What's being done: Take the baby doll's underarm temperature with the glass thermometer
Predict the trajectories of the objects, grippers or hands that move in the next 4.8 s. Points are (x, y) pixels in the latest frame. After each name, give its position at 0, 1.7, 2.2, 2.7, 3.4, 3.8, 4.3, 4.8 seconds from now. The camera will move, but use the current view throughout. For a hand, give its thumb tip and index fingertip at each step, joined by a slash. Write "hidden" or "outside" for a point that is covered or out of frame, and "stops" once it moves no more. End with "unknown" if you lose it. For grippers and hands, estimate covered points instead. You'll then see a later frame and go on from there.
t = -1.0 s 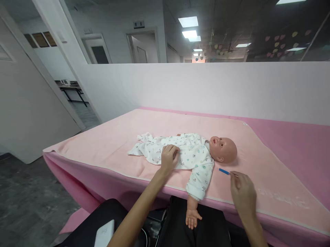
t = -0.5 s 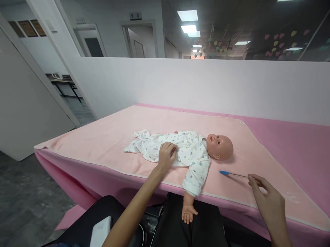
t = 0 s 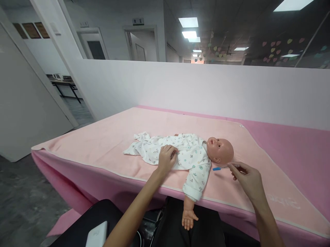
glass thermometer with blue tip: (225, 167) (216, 157) (274, 145) (247, 152) (217, 159) (235, 144) (216, 167) (223, 173)
left hand: (173, 153)/(177, 154) (173, 153)/(177, 154) (173, 153)/(178, 154) (174, 153)/(178, 153) (174, 153)/(178, 153) (174, 154)/(178, 153) (175, 153)/(179, 153) (202, 146)/(204, 143)
right hand: (228, 164)/(227, 168) (242, 146)/(236, 161) (247, 145)/(231, 150) unknown

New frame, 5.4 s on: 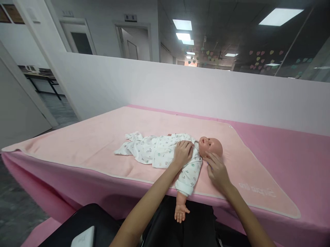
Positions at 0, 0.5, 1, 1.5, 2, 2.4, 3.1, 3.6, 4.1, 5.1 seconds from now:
left hand: (192, 148)/(194, 147) (192, 147)/(192, 146) (191, 145)/(192, 146) (188, 146)/(191, 144) (177, 148)/(181, 147) (179, 146)/(181, 147) (180, 149)/(182, 148) (181, 148)/(182, 147) (180, 149)/(181, 148) (169, 150)/(171, 150)
right hand: (210, 164)/(201, 158) (192, 151)/(188, 141) (194, 147)/(190, 141) (193, 146)/(190, 141) (193, 148)/(186, 144) (185, 149)/(182, 148) (186, 148)/(184, 149) stops

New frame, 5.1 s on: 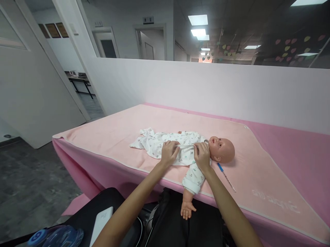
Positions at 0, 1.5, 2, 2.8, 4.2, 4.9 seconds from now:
glass thermometer with blue tip: (226, 177) (226, 177) (228, 179) (227, 179) hidden (199, 134)
left hand: (178, 146)/(180, 146) (190, 140)/(192, 139) (193, 148)/(194, 145) (188, 135)/(186, 139) (190, 122)/(196, 122) (185, 131)/(189, 130)
right hand: (196, 146)/(193, 147) (209, 160)/(204, 155) (236, 187)/(234, 185) (235, 187)/(234, 189) unknown

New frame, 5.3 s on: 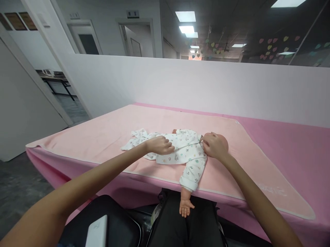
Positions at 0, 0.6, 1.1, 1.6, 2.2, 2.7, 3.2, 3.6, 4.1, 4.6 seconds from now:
left hand: (174, 148)/(167, 148) (188, 130)/(185, 133) (189, 132)/(183, 134) (189, 132)/(182, 135) (189, 132)/(182, 134) (189, 132)/(182, 134) (191, 129)/(191, 128) (199, 144)/(199, 142) (194, 132)/(194, 136) (185, 132)/(186, 132)
right hand: (205, 140)/(203, 145) (220, 132)/(213, 136) (227, 133)/(222, 134) (222, 134)/(217, 136) (237, 135)/(237, 133) (222, 134)/(219, 138) (222, 134)/(218, 138) (222, 134)/(217, 137) (222, 134)/(215, 136) (223, 132)/(222, 132)

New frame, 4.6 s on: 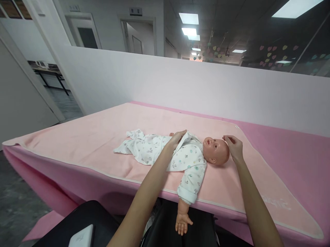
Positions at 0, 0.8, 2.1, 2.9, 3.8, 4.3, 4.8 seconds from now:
glass thermometer with blue tip: hidden hidden (217, 115) (216, 124) (225, 180) stops

